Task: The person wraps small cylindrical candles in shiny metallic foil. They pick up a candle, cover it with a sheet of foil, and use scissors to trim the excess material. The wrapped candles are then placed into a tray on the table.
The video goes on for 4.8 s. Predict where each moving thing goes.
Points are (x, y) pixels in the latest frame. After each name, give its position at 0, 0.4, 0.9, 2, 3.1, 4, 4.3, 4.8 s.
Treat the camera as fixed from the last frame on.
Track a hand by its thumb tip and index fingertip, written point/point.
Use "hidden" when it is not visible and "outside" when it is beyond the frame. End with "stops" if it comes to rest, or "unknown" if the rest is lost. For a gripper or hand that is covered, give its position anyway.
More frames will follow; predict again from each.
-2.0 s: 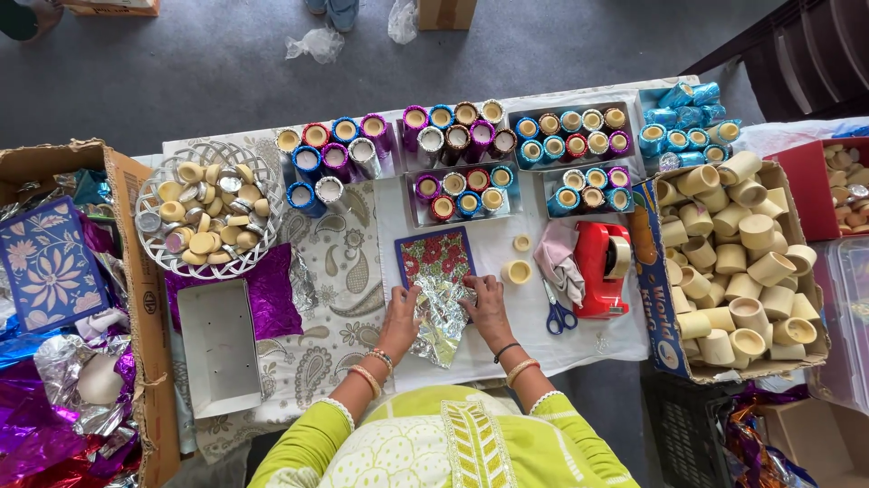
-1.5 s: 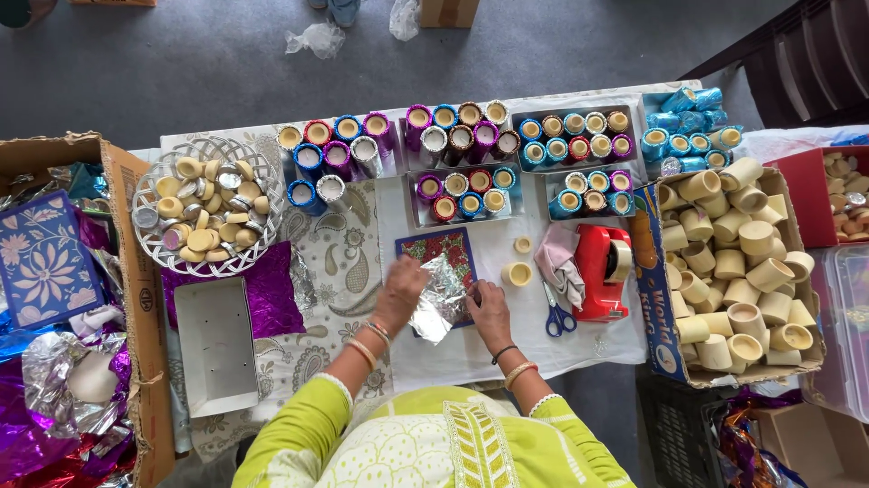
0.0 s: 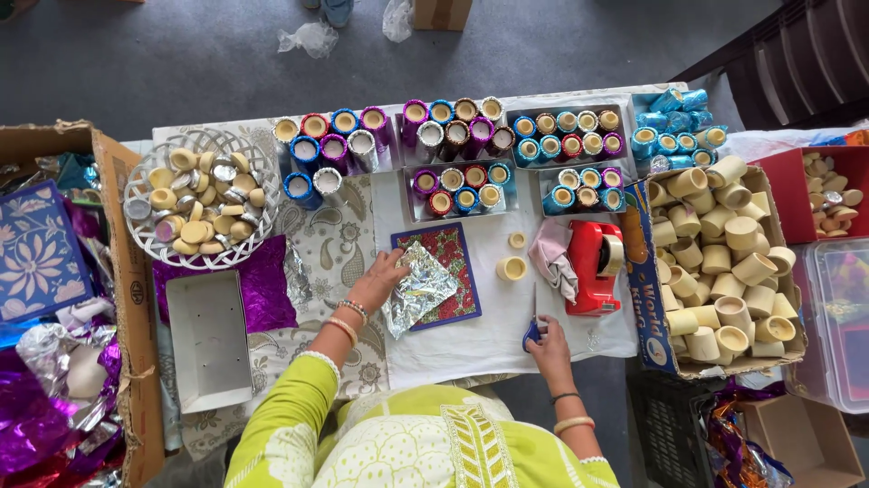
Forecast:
silver foil sheet: (420, 287) (421, 286) (429, 291) (434, 327) (464, 302) (463, 302) (464, 311) (459, 311)
blue-handled scissors: (534, 324) (502, 344) (474, 337) (480, 323) (488, 327) (485, 327) (486, 328) (493, 325)
left hand: (389, 278)/(406, 272) (398, 286)/(404, 273) (418, 285)/(445, 265) (444, 301)/(438, 283) (465, 290)/(466, 288) stops
right hand: (531, 340)/(543, 315) (495, 352)/(503, 328) (467, 344)/(473, 322) (474, 328)/(476, 315) (481, 339)/(480, 314) (477, 337)/(478, 315) (475, 337)/(478, 314) (484, 340)/(486, 314)

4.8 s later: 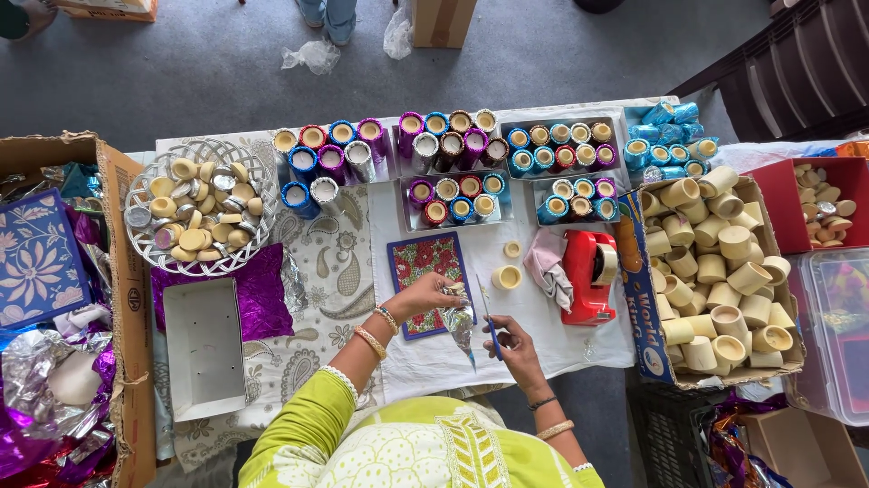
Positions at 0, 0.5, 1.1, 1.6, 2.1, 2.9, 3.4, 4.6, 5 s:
silver foil sheet: (458, 317) (443, 297) (440, 314) (435, 288) (424, 305) (426, 312) (432, 312) (422, 321) (418, 325)
blue-handled scissors: (492, 331) (523, 335) (529, 340) (529, 340) (517, 335) (504, 343) (485, 351) (473, 330) (468, 330)
left hand: (462, 302)/(465, 300) (439, 271)/(439, 282) (435, 278)/(440, 283) (446, 306)/(454, 297) (441, 337)/(448, 305) (436, 285)/(425, 255) (436, 285)/(431, 275) (438, 284)/(436, 269) (429, 282)/(427, 263)
right hand: (483, 346)/(485, 319) (528, 349)/(531, 333) (458, 308)/(466, 286) (453, 307)/(460, 298) (524, 344)/(526, 329) (505, 359)/(513, 334) (492, 360)/(499, 338) (469, 340)/(462, 316) (466, 339)/(457, 315)

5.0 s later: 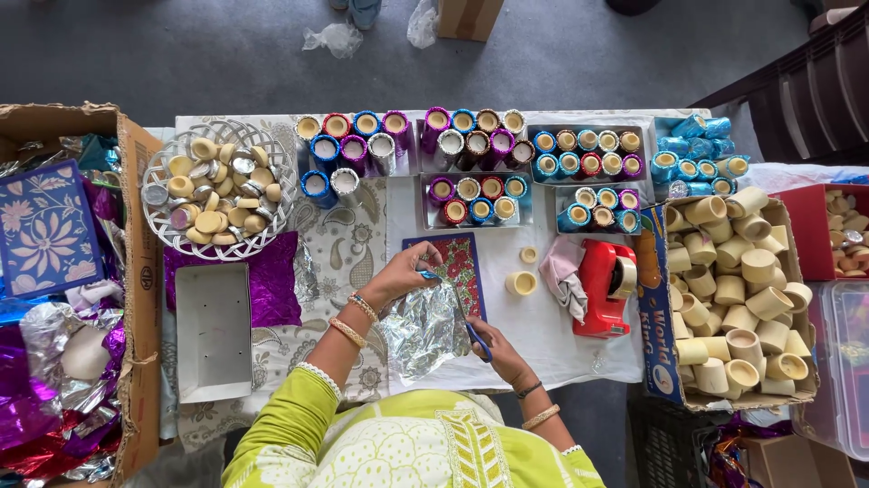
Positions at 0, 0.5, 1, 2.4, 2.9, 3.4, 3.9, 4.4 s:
left hand: (439, 284)/(439, 264) (441, 283)/(438, 264) (440, 282)/(438, 264) (431, 266)/(431, 261) (433, 267)/(433, 261) (439, 268)/(436, 259) stops
right hand: (472, 344)/(464, 318) (465, 347)/(460, 322) (462, 347)/(458, 320) (456, 343)/(455, 317) (454, 338)/(452, 312) stops

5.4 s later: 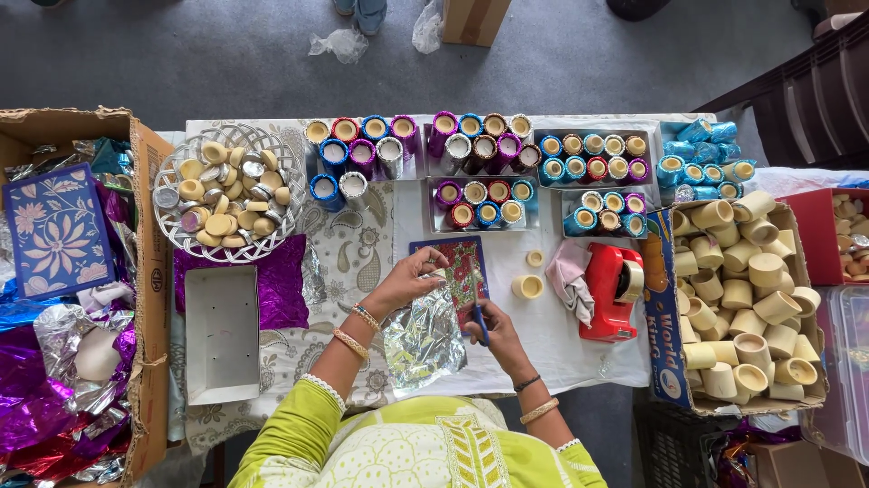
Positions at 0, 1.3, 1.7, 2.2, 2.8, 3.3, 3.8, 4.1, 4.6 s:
silver foil sheet: (424, 336) (422, 313) (415, 316) (423, 299) (430, 298) (420, 301) (416, 298) (415, 299) (409, 282)
blue-handled scissors: (479, 317) (464, 316) (483, 333) (480, 337) (488, 334) (487, 332) (486, 325) (488, 319) (484, 330)
left hand: (445, 283)/(445, 265) (420, 302)/(404, 273) (413, 301)/(393, 264) (426, 310)/(434, 293) (424, 330)/(427, 314) (418, 344)/(436, 318) (431, 321)/(436, 305) (422, 353)/(437, 321) (402, 333)/(404, 334)
right hand: (463, 327)/(463, 311) (445, 315)/(455, 311) (469, 335)/(475, 329) (468, 340)/(473, 346) (476, 336)/(478, 341) (476, 335)/(476, 339) (475, 331)/(476, 335) (475, 322)/(475, 329) (473, 331)/(472, 337)

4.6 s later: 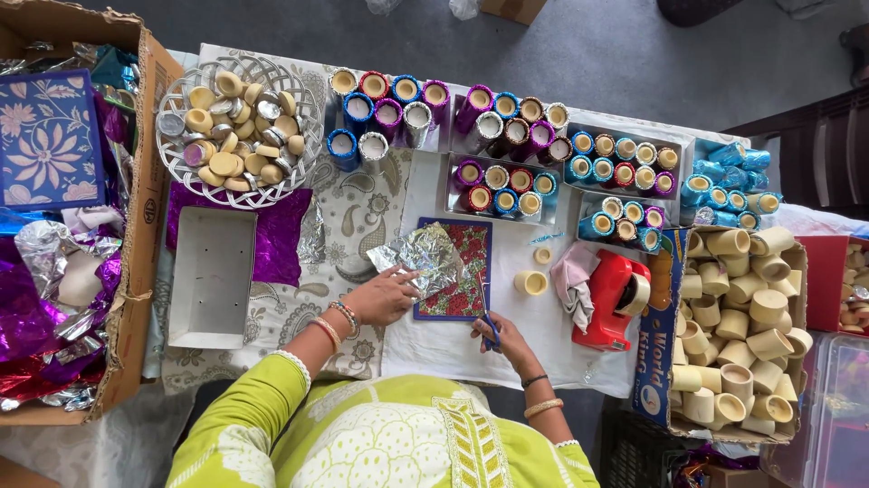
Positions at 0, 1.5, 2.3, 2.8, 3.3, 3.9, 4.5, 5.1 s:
silver foil sheet: (421, 260) (416, 266) (428, 272) (437, 275) (457, 283) (460, 283) (461, 278) (460, 274)
blue-handled scissors: (487, 323) (467, 321) (531, 341) (539, 341) (524, 360) (456, 363) (452, 361) (452, 348)
left hand: (404, 310)/(406, 311) (426, 299)/(453, 275) (401, 275)/(403, 242) (402, 281)/(406, 272) (427, 314)/(439, 290) (433, 325)/(448, 292) (433, 321)/(448, 284) (435, 323)/(449, 283)
right hand: (476, 321)/(473, 327) (449, 322)/(460, 327) (513, 350)/(542, 338) (534, 358)/(547, 336) (522, 375)/(522, 350) (453, 379)/(448, 359) (451, 375)/(445, 356) (450, 359)/(444, 341)

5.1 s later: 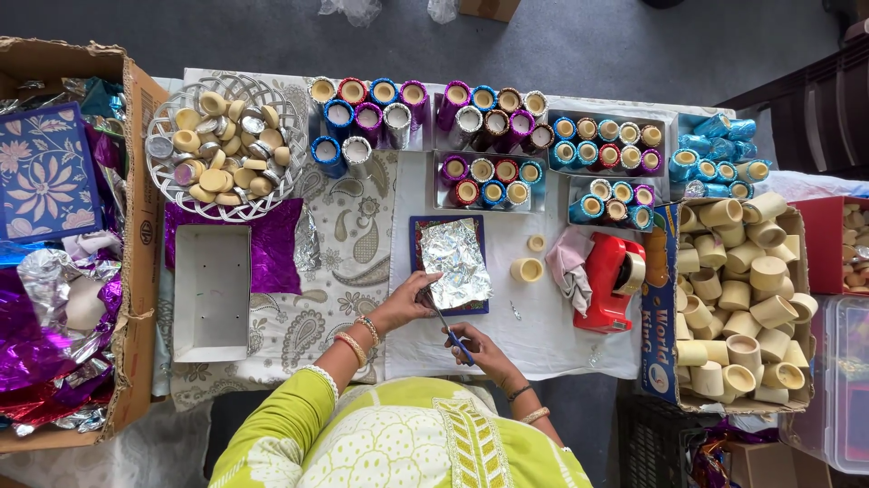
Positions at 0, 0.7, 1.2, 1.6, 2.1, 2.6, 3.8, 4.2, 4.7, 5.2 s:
blue-handled scissors: (452, 338) (465, 345) (454, 339) (454, 338) (453, 340) (509, 353) (565, 327) stops
left hand: (435, 315)/(444, 274) (434, 305)/(445, 277) (435, 314)/(446, 278) (438, 316)/(447, 278) (438, 317)/(446, 277) (434, 299)/(440, 278) (423, 268)/(444, 257) (416, 246)/(430, 237) (420, 280)/(436, 272) (427, 284)/(434, 278)
right hand: (452, 349)/(445, 332) (462, 358)/(457, 340) (451, 350)/(446, 333) (449, 349)/(445, 333) (448, 352)/(446, 334) (495, 361)/(498, 337) (460, 314)/(461, 304) (462, 311)/(456, 280) (484, 303)/(481, 286) (519, 277)/(538, 257)

